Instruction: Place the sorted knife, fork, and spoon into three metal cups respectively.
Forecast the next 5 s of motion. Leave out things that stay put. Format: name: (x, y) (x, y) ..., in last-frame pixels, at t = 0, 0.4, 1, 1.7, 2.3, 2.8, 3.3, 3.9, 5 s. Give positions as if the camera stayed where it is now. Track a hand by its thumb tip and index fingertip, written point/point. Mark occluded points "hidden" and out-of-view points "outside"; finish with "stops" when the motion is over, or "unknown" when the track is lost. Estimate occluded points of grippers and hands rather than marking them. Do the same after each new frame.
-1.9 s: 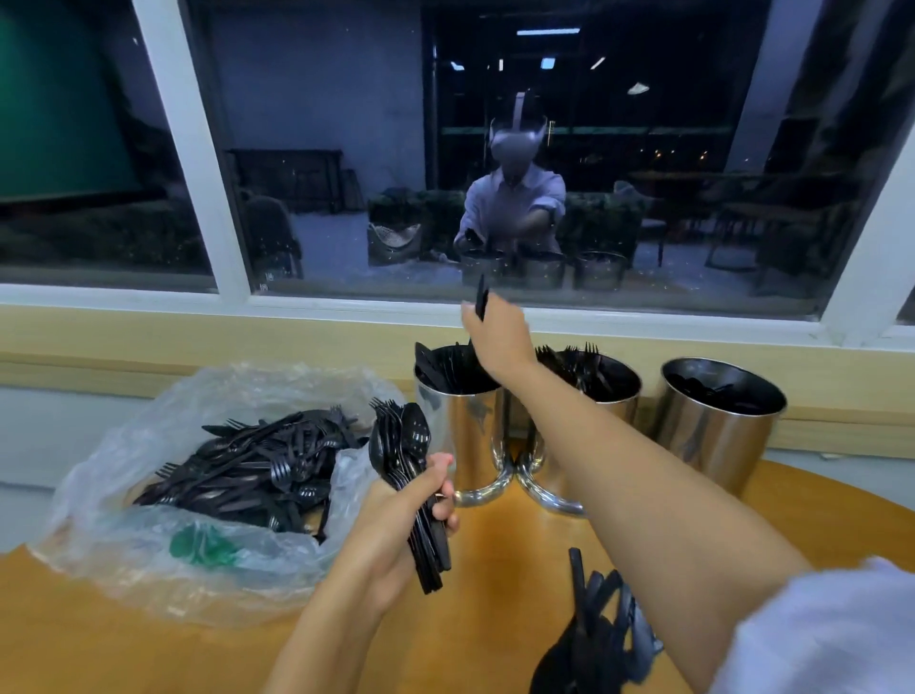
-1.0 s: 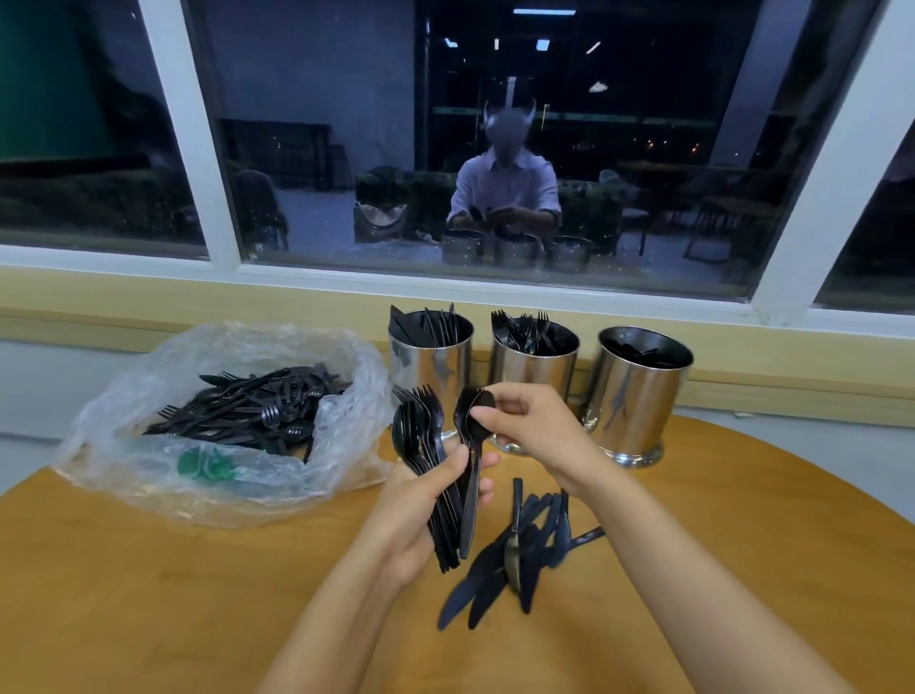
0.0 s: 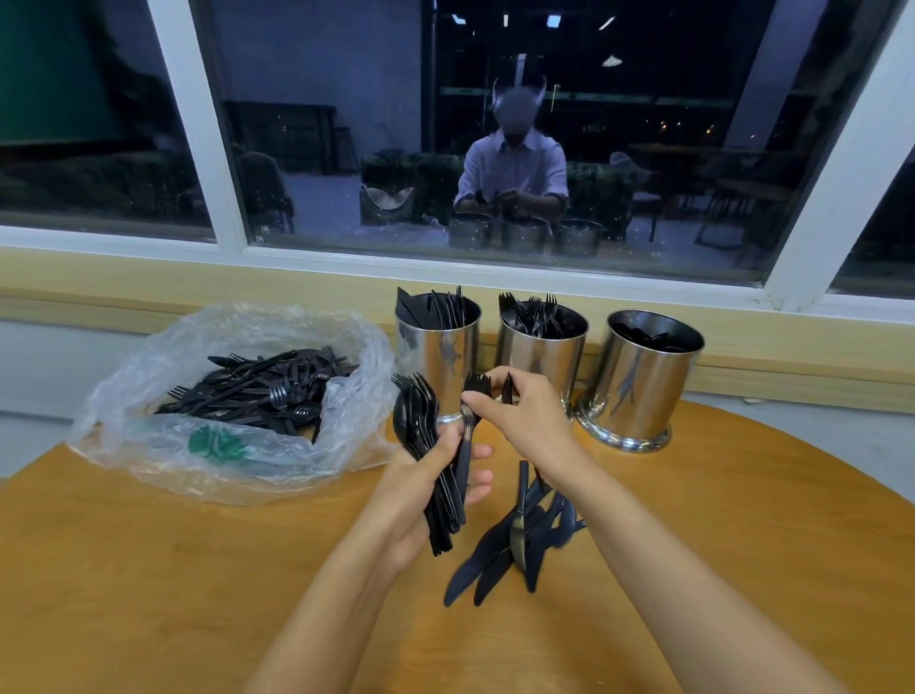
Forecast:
bunch of black plastic spoons: (429, 461) (446, 466) (447, 474) (469, 445) (495, 424) (538, 428) (547, 435) (554, 425) (679, 315)
bunch of black plastic forks: hidden (466, 402) (487, 439) (581, 287) (535, 316) stops
left hand: (463, 423)/(477, 421) (476, 449)/(483, 467) (494, 451)/(504, 448) (495, 409)/(487, 428) (510, 397)/(519, 401) (555, 402)/(567, 413) (585, 407)/(587, 437) (564, 415)/(587, 429) (566, 296)/(569, 300)
right hand: (464, 391)/(474, 402) (478, 370)/(472, 410) (482, 402)/(489, 419) (602, 243)/(604, 249) (586, 262)/(600, 249) (573, 358)/(557, 352) (556, 380)/(542, 356) (579, 387)/(575, 366) (698, 279)/(686, 278)

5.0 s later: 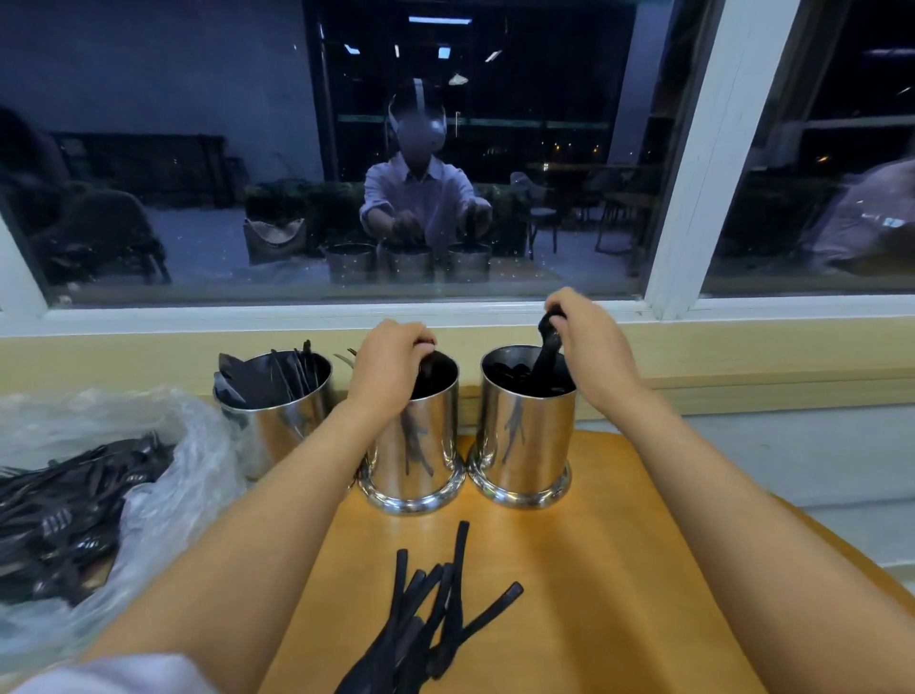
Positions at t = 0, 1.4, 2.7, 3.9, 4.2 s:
bunch of black plastic knives: (422, 627) (410, 627) (394, 658) (395, 573) (398, 601)
left hand: (426, 343)/(432, 347) (409, 693)/(389, 627) outside/(373, 650) (425, 519)/(403, 586) (446, 575)/(431, 608)
right hand: (562, 311)/(551, 311) (440, 660)/(439, 574) (413, 668)/(396, 631) (357, 613)/(363, 647) (356, 644)/(355, 579)

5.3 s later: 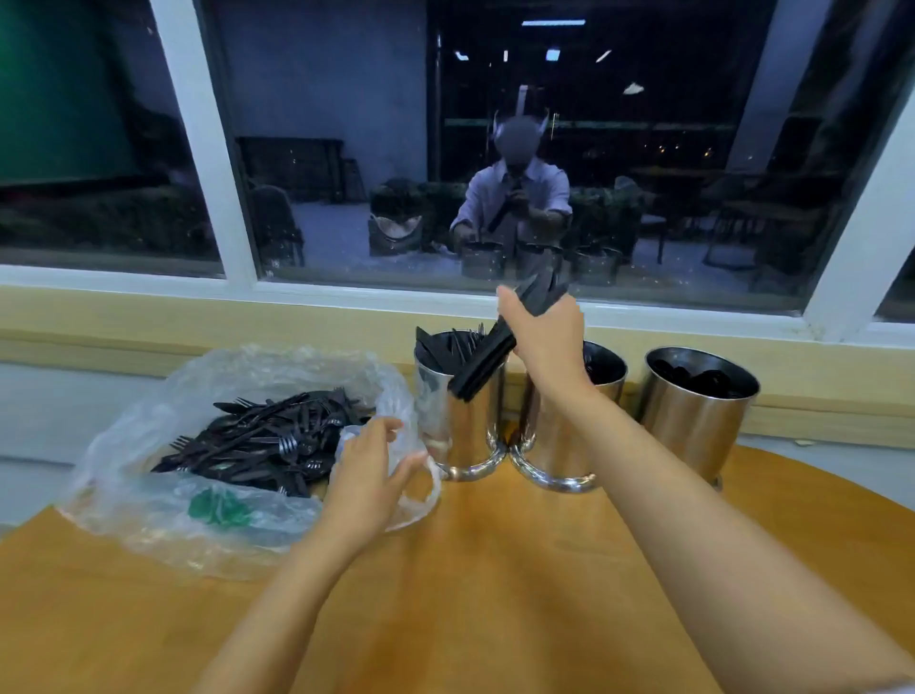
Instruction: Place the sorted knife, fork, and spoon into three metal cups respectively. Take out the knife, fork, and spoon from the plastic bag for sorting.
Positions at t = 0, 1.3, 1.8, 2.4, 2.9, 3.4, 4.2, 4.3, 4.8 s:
clear plastic bag: (250, 458) (265, 524) (396, 674) outside stops
bunch of black plastic knives: (509, 329) (440, 346) stops
left hand: (422, 448)/(401, 422) (255, 589)/(216, 648) outside (492, 651)/(489, 642) (473, 599)/(477, 572) (467, 578)/(492, 597) (490, 665)/(416, 557) (485, 690)/(418, 553) (472, 659)/(450, 605)
right hand: (499, 292)/(516, 324) (331, 603)/(356, 586) outside (612, 622)/(606, 618) (592, 599)/(584, 598) (493, 649)/(495, 618) (503, 660)/(534, 586) (500, 677)/(536, 584) (535, 680)/(558, 643)

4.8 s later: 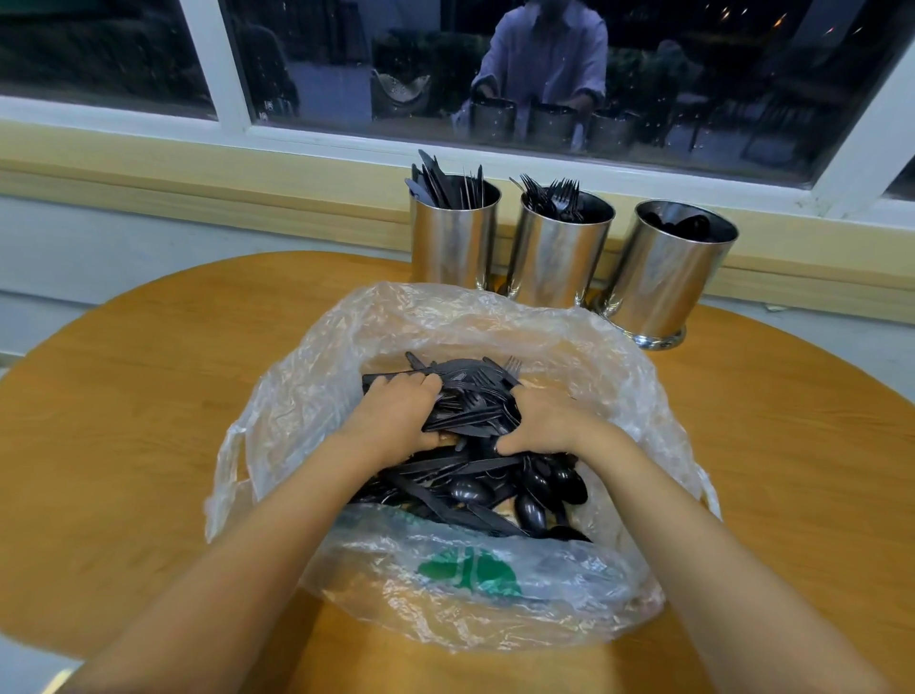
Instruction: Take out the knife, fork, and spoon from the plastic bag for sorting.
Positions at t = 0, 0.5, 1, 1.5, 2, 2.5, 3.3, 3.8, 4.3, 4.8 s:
handful of black plastic cutlery: (422, 408) (385, 389) (373, 359) (352, 356) (382, 256) (541, 252) (652, 403) (577, 392) stops
handful of black plastic cutlery: (512, 422) (527, 408) (506, 370) (534, 362) (505, 318) (647, 329) (754, 451) (665, 437) (645, 433) (645, 433)
left hand: (448, 432)/(433, 396) (391, 395)/(388, 366) (385, 359)/(384, 350) (361, 364)/(371, 345) (397, 268)/(394, 275) (566, 257)/(559, 262) (698, 402)/(666, 402) (584, 385)/(576, 389) (587, 308)/(602, 282) (332, 420)/(306, 365)
right hand: (496, 446)/(517, 426) (517, 413)/(507, 402) (496, 378)/(477, 352) (527, 373)/(508, 353) (486, 323)/(481, 312) (630, 330)/(620, 322) (723, 440)/(732, 421) (646, 416)/(667, 384) (615, 344)/(596, 336) (354, 476)/(351, 373)

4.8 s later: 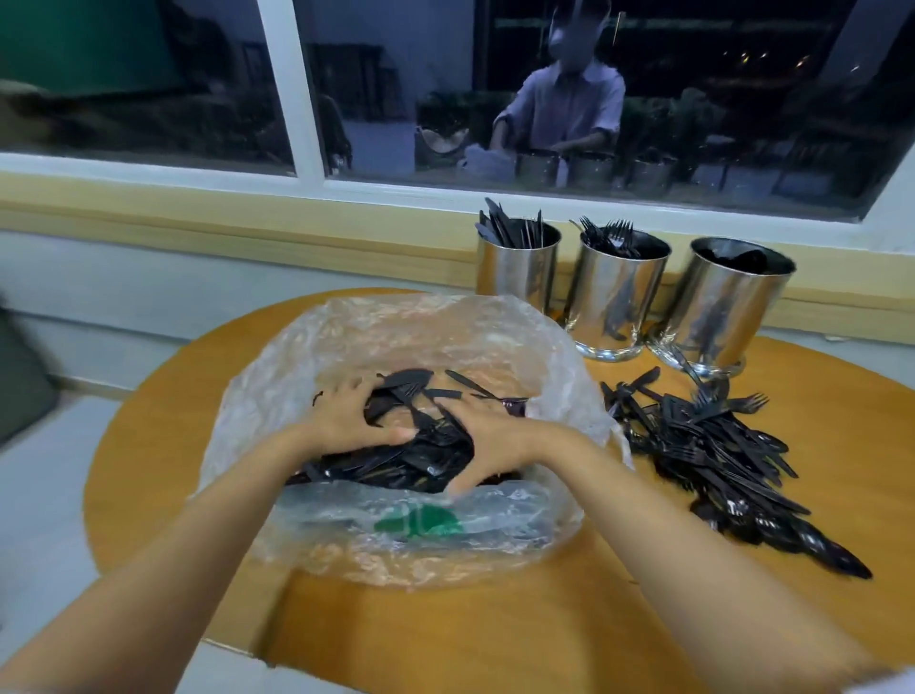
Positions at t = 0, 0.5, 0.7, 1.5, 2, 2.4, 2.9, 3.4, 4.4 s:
handful of black plastic cutlery: hidden hidden (331, 420) (337, 405) (331, 396) (349, 329) (329, 279) (609, 339) (651, 438)
handful of black plastic cutlery: hidden hidden (402, 419) (424, 402) (470, 381) (450, 344) (487, 324) (703, 396) (728, 452)
left hand: (422, 437)/(389, 389) (370, 460)/(339, 388) (359, 451)/(330, 397) (353, 434)/(343, 383) (322, 420)/(321, 380) (341, 366)/(348, 326) (347, 284)/(344, 281) (637, 338)/(616, 341) (686, 398)/(651, 401)
right hand: (442, 490)/(433, 396) (365, 437)/(383, 378) (361, 471)/(362, 387) (399, 417)/(375, 364) (441, 365)/(434, 332) (430, 317)/(427, 296) (482, 302)/(480, 295) (695, 350)/(697, 349) (730, 394)/(739, 371)

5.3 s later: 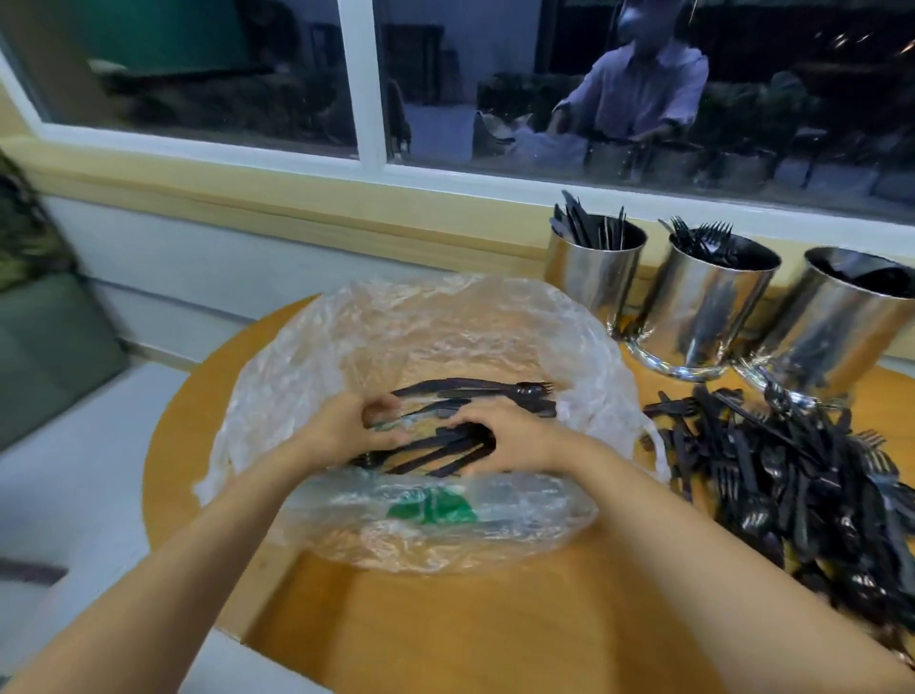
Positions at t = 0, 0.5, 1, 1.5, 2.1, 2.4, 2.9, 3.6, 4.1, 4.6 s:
small bunch of black plastic cutlery: (407, 429) (396, 405) (393, 365) (402, 417) (383, 384) (395, 365) (459, 414) (445, 350) (432, 370) (418, 365)
small bunch of black plastic cutlery: (493, 392) (476, 386) (493, 357) (495, 397) (514, 339) (530, 319) (516, 401) (544, 319) (553, 324) (499, 348)
left hand: (407, 446)/(398, 414) (395, 419)/(392, 397) (394, 370)/(391, 374) (409, 433)/(392, 428) (368, 391)/(376, 384) (423, 375)/(407, 378) (477, 425)/(458, 411) (455, 343)/(470, 372) (455, 362)/(460, 374) (443, 333)/(450, 359)
right hand: (457, 471)/(447, 423) (471, 389)/(470, 373) (502, 362)/(496, 365) (478, 421)/(487, 399) (511, 336)/(499, 351) (501, 321)/(515, 336) (500, 436)/(524, 402) (512, 311)/(516, 318) (515, 321)/(519, 318) (479, 358)/(488, 363)

